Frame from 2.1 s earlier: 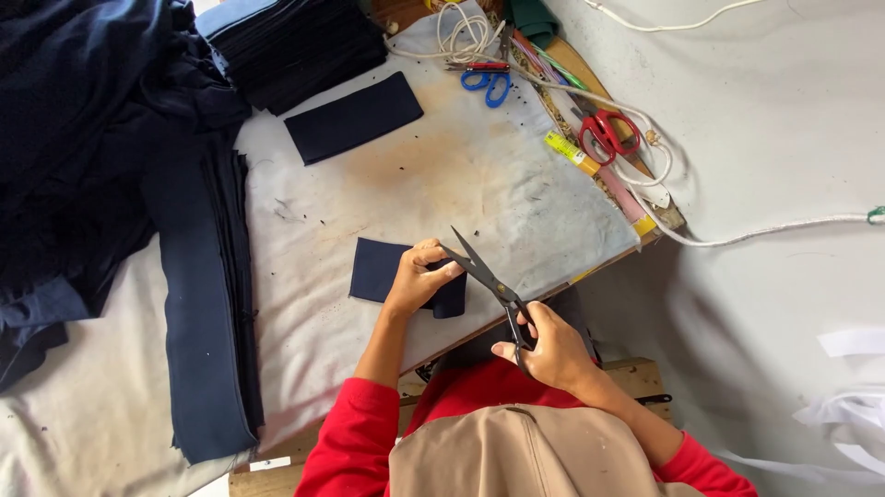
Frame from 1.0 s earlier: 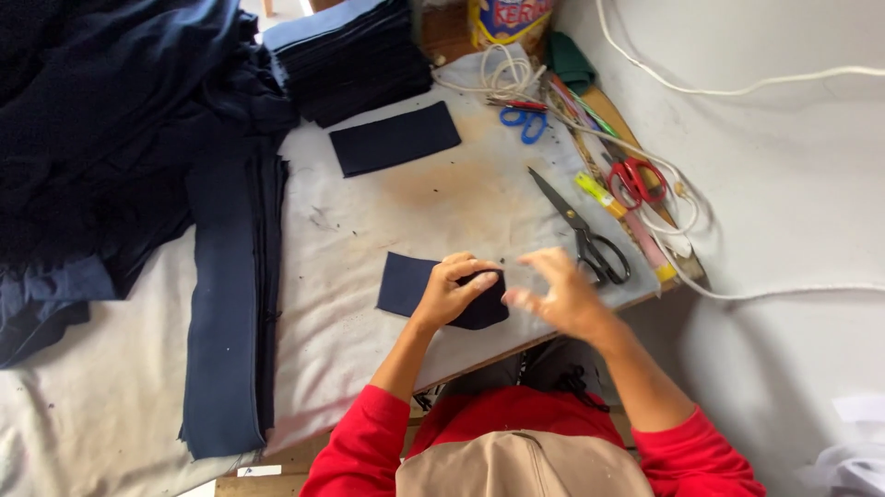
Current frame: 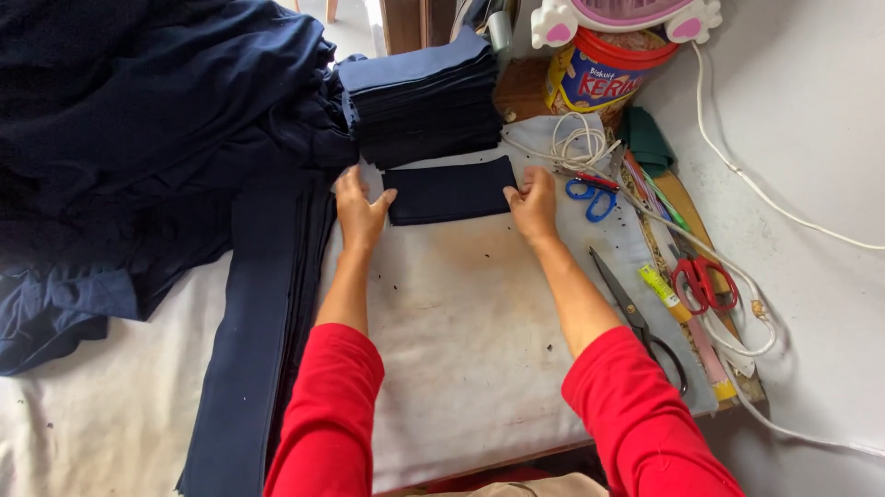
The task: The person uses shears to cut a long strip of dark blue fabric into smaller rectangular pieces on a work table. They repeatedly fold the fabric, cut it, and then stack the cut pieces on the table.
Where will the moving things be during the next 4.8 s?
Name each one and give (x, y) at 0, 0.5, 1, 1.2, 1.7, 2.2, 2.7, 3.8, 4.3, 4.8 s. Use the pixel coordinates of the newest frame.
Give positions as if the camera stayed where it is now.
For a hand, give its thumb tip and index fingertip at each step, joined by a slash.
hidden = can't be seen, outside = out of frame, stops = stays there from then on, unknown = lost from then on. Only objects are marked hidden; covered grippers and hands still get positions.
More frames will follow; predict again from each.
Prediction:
black tailor's shears: (635, 318) (635, 318) (635, 318) (635, 318) (635, 318) (635, 318) (635, 318) (635, 318) (623, 333) (609, 488)
long navy fabric strip: (249, 338) (249, 338) (261, 320) (258, 316) (257, 315) (414, 427) (440, 409) (514, 269) (514, 269) (526, 275)
left hand: (392, 192)/(357, 165) (313, 257)/(301, 251) (246, 285)/(230, 283) (236, 287)/(230, 291) (231, 285)/(224, 284) (510, 459)/(511, 436) (400, 429)/(391, 409) (483, 295)/(460, 287) (503, 364)/(479, 323) (535, 382)/(538, 353)
right hand: (509, 188)/(527, 172) (555, 365)/(560, 349) (537, 457)/(551, 471) (551, 488)/outside outside (559, 444)/(554, 423) (520, 394)/(520, 391) (573, 450)/(568, 447) (619, 373)/(630, 355) outside

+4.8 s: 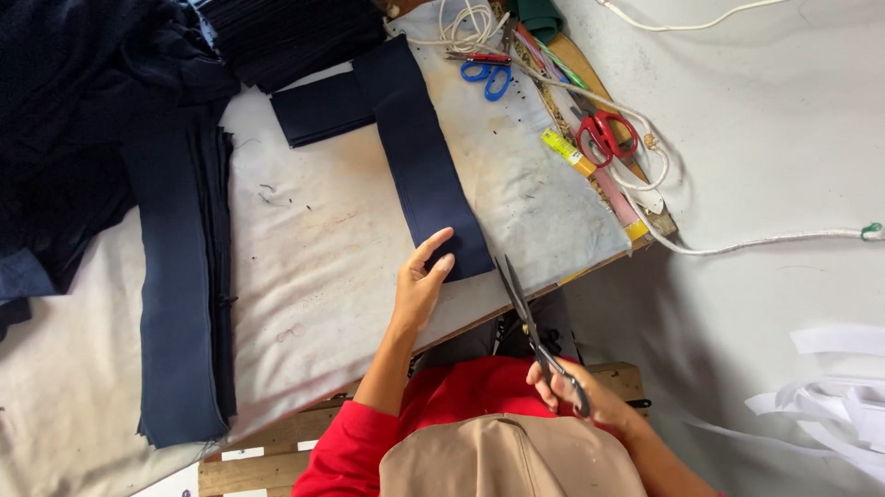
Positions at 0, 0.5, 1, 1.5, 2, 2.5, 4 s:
black tailor's shears: (531, 331) (511, 315) (510, 313) (512, 313) (507, 315) (504, 312) (497, 312)
long navy fabric strip: (422, 159) (419, 161) (421, 161) (421, 161) (421, 164) (423, 166) (428, 191)
left hand: (449, 257)/(451, 232) (455, 266)/(452, 235) (457, 269)/(450, 233) (457, 269)/(447, 229) (458, 272)/(438, 219) (458, 272)/(437, 219) (459, 290)/(444, 238)
right hand: (551, 374)/(530, 385) (519, 353)/(511, 360) (519, 347)/(513, 357) (515, 348)/(520, 364) (511, 338)/(506, 354) (505, 335)/(503, 355) (496, 337)/(499, 357)

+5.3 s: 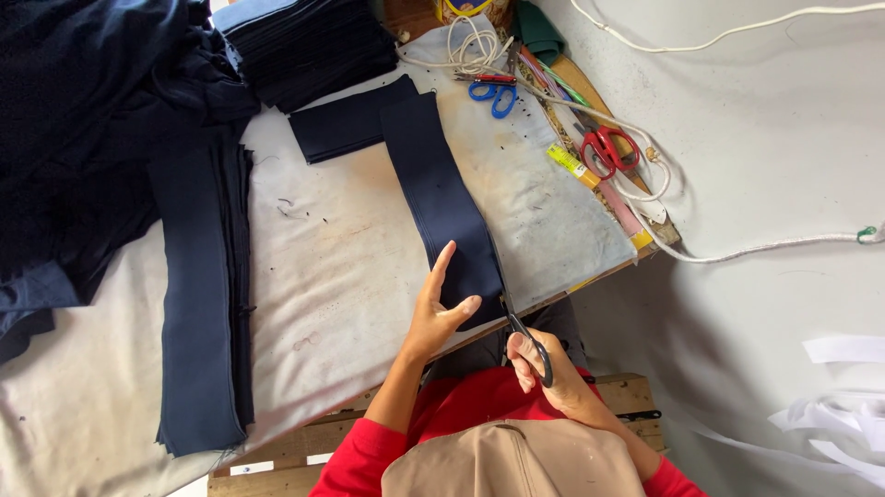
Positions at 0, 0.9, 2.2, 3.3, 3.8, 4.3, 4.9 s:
black tailor's shears: (509, 312) (508, 312) (509, 309) (510, 301) (506, 290) stops
long navy fabric strip: (445, 214) (449, 227) (455, 242) (462, 241) (460, 238) (457, 242) (458, 246)
left hand: (476, 296)/(454, 245) (475, 297)/(451, 244) (473, 295)/(453, 244) (463, 255)/(464, 213) (467, 263)/(454, 215) stops
right hand: (512, 336)/(511, 360) (510, 336)/(505, 356) (509, 328)/(505, 353) (507, 334)/(519, 357) (505, 324)/(506, 340) (499, 319)/(505, 340) (497, 322)/(507, 346)

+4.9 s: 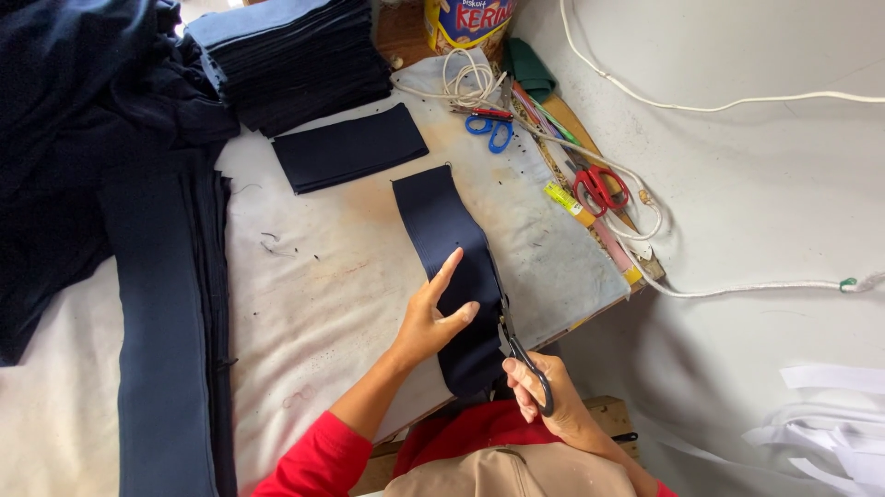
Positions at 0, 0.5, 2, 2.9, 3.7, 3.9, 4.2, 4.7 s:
long navy fabric strip: (465, 284) (466, 292) (469, 302) (469, 305) (470, 310) stops
left hand: (472, 306)/(459, 251) (473, 306)/(453, 246) (476, 311)/(455, 247) (468, 309)/(450, 243) (459, 303)/(437, 239) (465, 307)/(447, 242) stops
right hand: (505, 362)/(514, 387) (511, 358)/(504, 375) (506, 349)/(506, 374) (508, 352)/(498, 370) (534, 360)/(520, 377) (538, 356)/(521, 378) (527, 351)/(511, 372) (509, 350)/(515, 376)

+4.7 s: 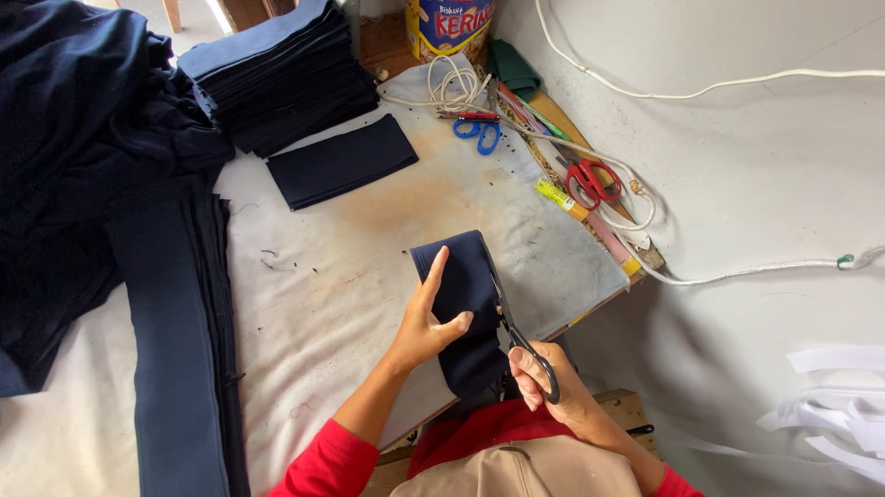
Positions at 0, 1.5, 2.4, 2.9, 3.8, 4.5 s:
black tailor's shears: (505, 318) (501, 324) (509, 333) (511, 326) (510, 318) (563, 200)
long navy fabric strip: (473, 312) (469, 316) (473, 315) (477, 314) (477, 314) (400, 277)
left hand: (466, 314)/(444, 249) (458, 304)/(434, 247) (462, 311)/(445, 252) (467, 318)/(451, 256) (469, 320)/(455, 260) (327, 246)/(277, 224)
right hand: (509, 350)/(518, 375) (499, 356)/(513, 384) (503, 356)/(511, 379) (513, 352)/(501, 368) (501, 342)/(512, 369) (520, 274)/(506, 259)

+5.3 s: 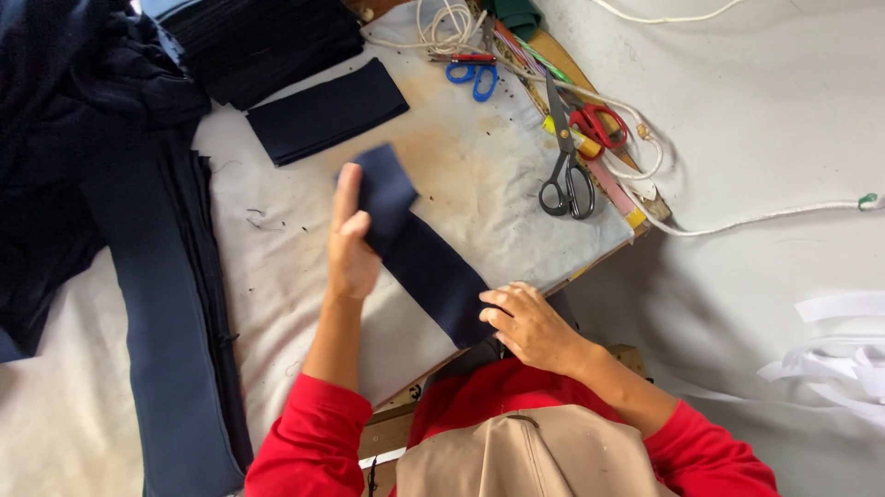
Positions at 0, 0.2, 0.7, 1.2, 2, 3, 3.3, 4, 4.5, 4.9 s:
long navy fabric strip: (408, 248) (435, 263) (447, 246) (451, 257) (448, 254) (447, 242) (414, 267) (422, 288) (426, 287) (441, 281)
left hand: (358, 215)/(345, 173) (401, 231)/(397, 188) (433, 246)/(406, 199) (437, 253)/(443, 215) (425, 246)/(438, 231) (430, 230)/(426, 215) (348, 260)/(341, 256) (355, 305)/(351, 305) (373, 284)/(366, 265) (399, 268)/(397, 261)
right hand: (489, 331)/(482, 315) (491, 324)/(492, 322) (456, 265)/(456, 256) (453, 228)/(459, 231) (479, 230)/(478, 229) (460, 266)/(453, 255) (481, 233)/(473, 228) (473, 250)/(473, 242) (466, 254)/(463, 241) (471, 244)/(476, 242)

